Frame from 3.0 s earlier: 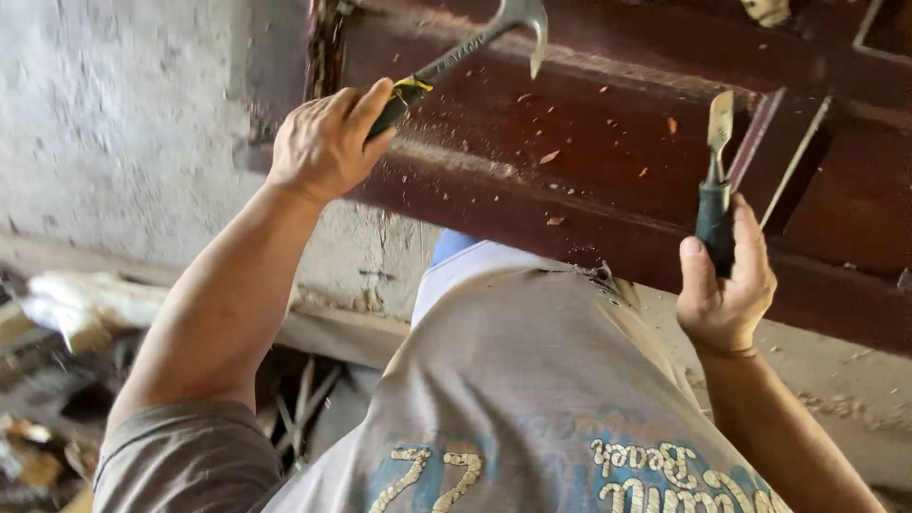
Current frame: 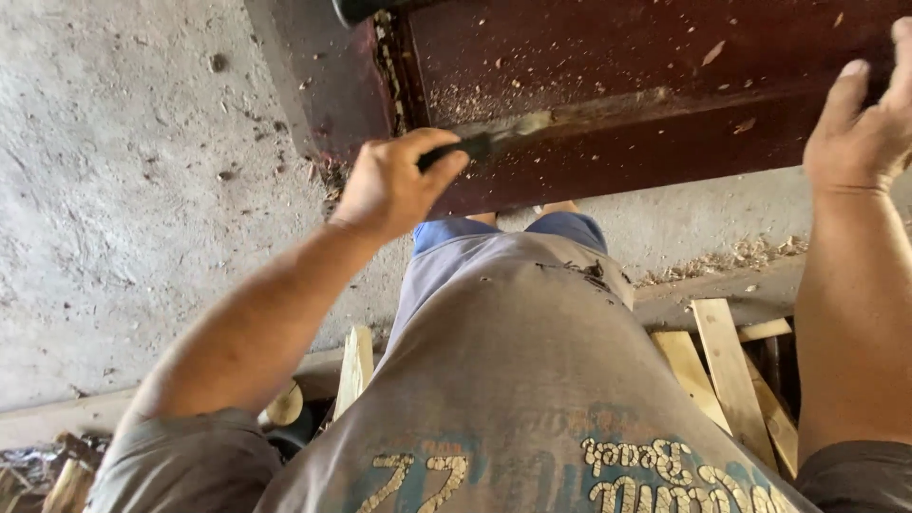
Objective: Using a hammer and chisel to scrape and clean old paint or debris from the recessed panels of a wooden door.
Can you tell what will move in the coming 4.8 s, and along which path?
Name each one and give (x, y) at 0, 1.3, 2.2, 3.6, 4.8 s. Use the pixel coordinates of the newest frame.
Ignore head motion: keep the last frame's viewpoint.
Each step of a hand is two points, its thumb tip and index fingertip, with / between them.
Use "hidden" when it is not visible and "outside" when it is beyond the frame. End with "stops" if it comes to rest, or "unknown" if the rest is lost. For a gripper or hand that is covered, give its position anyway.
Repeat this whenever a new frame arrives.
chisel with dark handle: (482, 143) (514, 129) (528, 131) (627, 103) (661, 96)
left hand: (452, 155)/(450, 138) (492, 144)/(484, 119) (516, 142)/(506, 113) (603, 113)/(588, 94) (641, 108)/(626, 90)

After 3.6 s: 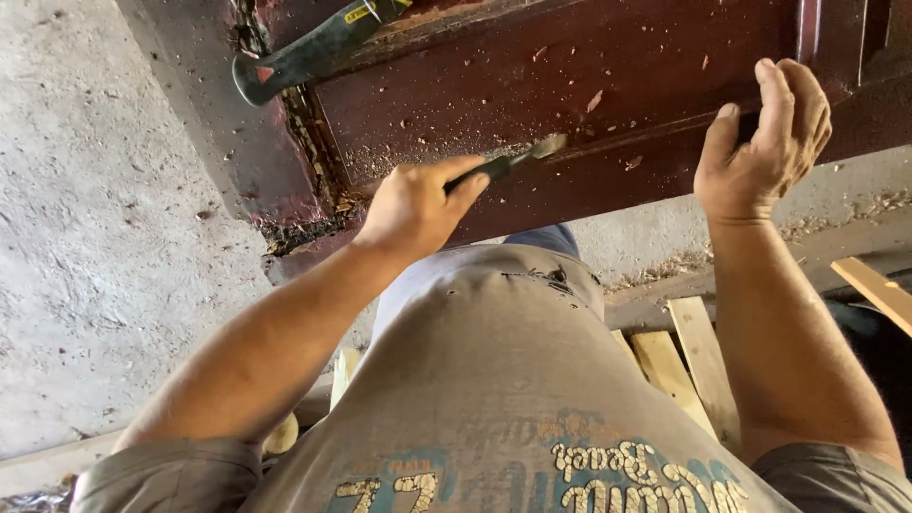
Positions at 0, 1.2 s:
chisel with dark handle: (503, 165) (534, 157)
left hand: (478, 179)/(473, 157) (512, 172)/(507, 150)

